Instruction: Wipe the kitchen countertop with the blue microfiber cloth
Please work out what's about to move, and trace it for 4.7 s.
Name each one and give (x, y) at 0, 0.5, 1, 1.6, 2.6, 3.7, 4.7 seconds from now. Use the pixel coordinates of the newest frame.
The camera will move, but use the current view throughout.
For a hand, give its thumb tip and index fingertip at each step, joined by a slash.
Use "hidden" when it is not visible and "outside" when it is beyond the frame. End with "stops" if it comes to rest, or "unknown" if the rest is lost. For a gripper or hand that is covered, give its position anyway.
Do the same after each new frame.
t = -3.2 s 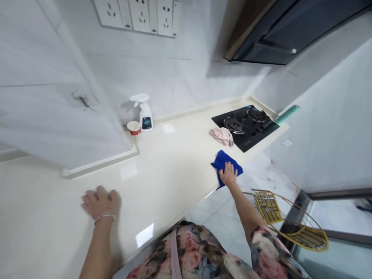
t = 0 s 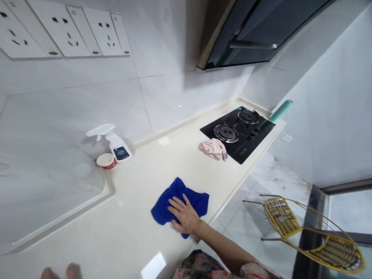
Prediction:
blue microfiber cloth: (180, 206) (200, 197) (184, 152) (177, 140) (151, 156) (155, 165) (132, 179)
right hand: (171, 223)/(166, 208) (188, 205)/(190, 189) (175, 156)/(179, 146) (165, 141)/(173, 135) (140, 163)/(136, 154) (144, 173)/(144, 160) (119, 187)/(119, 174)

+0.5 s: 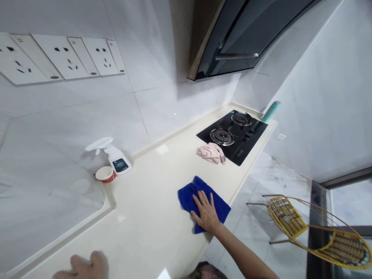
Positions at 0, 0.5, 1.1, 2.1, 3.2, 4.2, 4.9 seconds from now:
blue microfiber cloth: (203, 203) (184, 159) (176, 147) (151, 165) (156, 174) (134, 189) (171, 232)
left hand: (107, 251)/(78, 252) (97, 255)/(76, 259) (95, 251)/(74, 257) (93, 257)/(75, 266) (93, 258)/(74, 265) (97, 260)/(75, 264) (94, 254)/(73, 261)
right hand: (191, 212)/(192, 195) (175, 163)/(178, 153) (165, 150)/(172, 142) (140, 173)/(136, 165) (145, 182)/(145, 170) (121, 199)/(119, 186) (169, 250)/(160, 230)

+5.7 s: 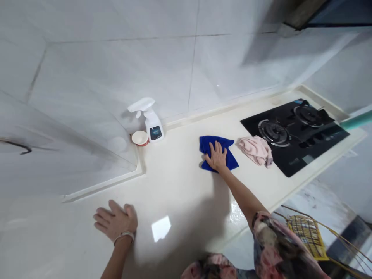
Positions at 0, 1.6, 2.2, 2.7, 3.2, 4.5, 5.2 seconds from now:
blue microfiber cloth: (217, 153) (183, 206) outside outside hidden (42, 219) (51, 187)
left hand: (127, 205)/(111, 201) outside unknown
right hand: (207, 155)/(211, 143) (170, 211)/(173, 192) outside outside unknown

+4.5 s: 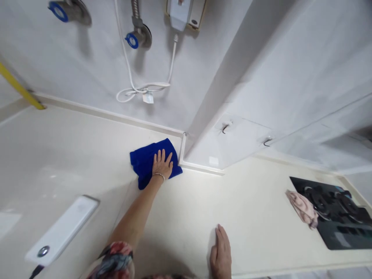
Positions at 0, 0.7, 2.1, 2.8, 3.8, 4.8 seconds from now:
blue microfiber cloth: (155, 162) (162, 145) (162, 146) (156, 164) (160, 147) (155, 174)
left hand: (172, 162)/(171, 154) (176, 145)/(179, 140) (178, 142)/(179, 138) (173, 164)/(172, 155) (178, 144)/(180, 138) (169, 179)/(175, 172)

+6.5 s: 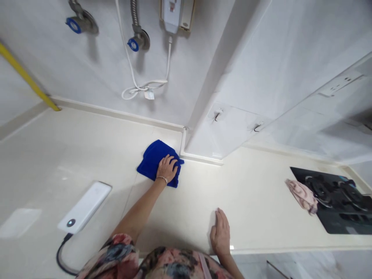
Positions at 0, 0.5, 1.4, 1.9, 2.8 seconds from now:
blue microfiber cloth: (160, 164) hidden hidden (165, 166) (215, 177)

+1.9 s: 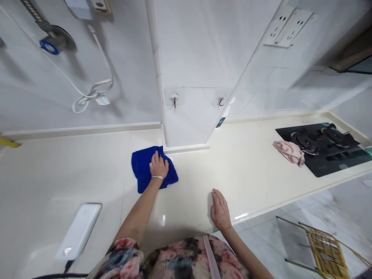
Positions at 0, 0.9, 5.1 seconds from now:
blue microfiber cloth: (153, 168) (205, 162) (120, 170)
left hand: (166, 160)/(161, 155) (219, 159)/(218, 151) (135, 159)/(128, 152)

